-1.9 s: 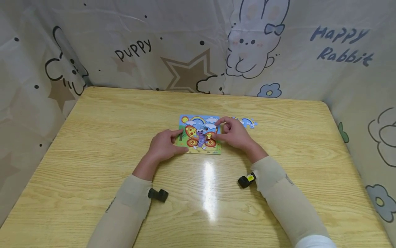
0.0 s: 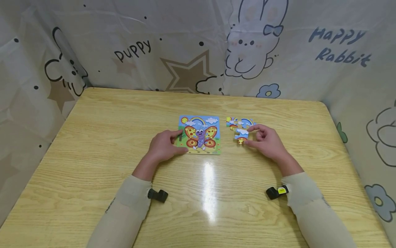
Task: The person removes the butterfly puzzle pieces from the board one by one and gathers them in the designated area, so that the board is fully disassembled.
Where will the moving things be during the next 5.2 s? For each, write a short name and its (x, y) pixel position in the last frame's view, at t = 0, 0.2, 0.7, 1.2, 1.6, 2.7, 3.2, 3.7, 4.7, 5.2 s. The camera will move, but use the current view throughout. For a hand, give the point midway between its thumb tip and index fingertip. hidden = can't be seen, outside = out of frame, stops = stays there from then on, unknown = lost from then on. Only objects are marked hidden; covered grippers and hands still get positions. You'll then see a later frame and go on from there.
cloud and wing-tip puzzle piece: (241, 135) (246, 134) (256, 135) (264, 133) (266, 128) (265, 125) stops
right hand: (245, 137) (249, 137) (258, 137) (265, 134) (267, 130) (266, 125) (266, 125) (267, 125) (257, 132) (252, 133)

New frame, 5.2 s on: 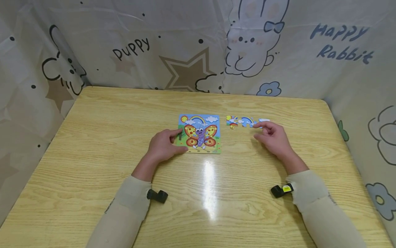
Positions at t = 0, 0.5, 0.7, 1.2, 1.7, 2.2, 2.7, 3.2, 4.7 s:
right hand: (253, 131) (246, 131) (241, 130) (228, 129) (217, 129) (207, 127) (195, 126) (192, 127) (190, 133)

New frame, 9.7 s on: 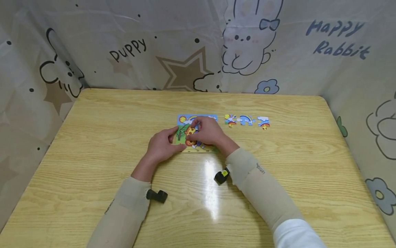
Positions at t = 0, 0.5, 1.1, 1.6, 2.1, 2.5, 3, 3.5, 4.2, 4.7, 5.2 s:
tree and wing puzzle piece: (187, 131) (187, 130) (188, 129) (189, 127) (191, 126) (198, 128) (209, 130) (217, 131) (228, 132) (232, 133) (231, 133)
right hand: (189, 133) (189, 132) (190, 129) (190, 129) (192, 128) (198, 130) (209, 132) (218, 133) (228, 134) (231, 135) (231, 135)

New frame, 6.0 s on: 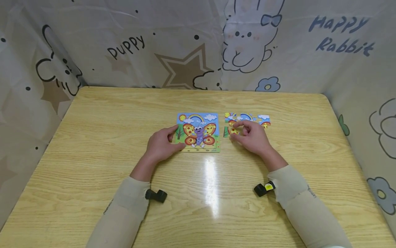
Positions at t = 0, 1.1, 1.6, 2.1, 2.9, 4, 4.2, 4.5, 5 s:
right hand: (230, 131) (211, 131) (204, 131) (207, 131) (200, 130) stops

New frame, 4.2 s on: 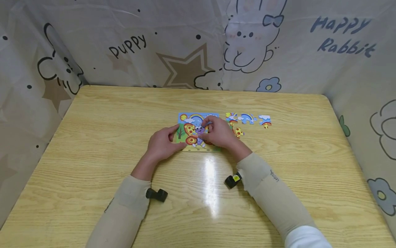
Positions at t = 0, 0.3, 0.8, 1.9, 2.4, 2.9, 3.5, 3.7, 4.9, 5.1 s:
purple butterfly face puzzle piece: (200, 132) (200, 131) (201, 132) (200, 132) (200, 131) (209, 133) (223, 133) (227, 133) (245, 133) (247, 133)
right hand: (200, 131) (199, 131) (201, 132) (201, 132) (203, 133) (211, 134) (224, 134) (229, 134) (246, 134) (248, 135)

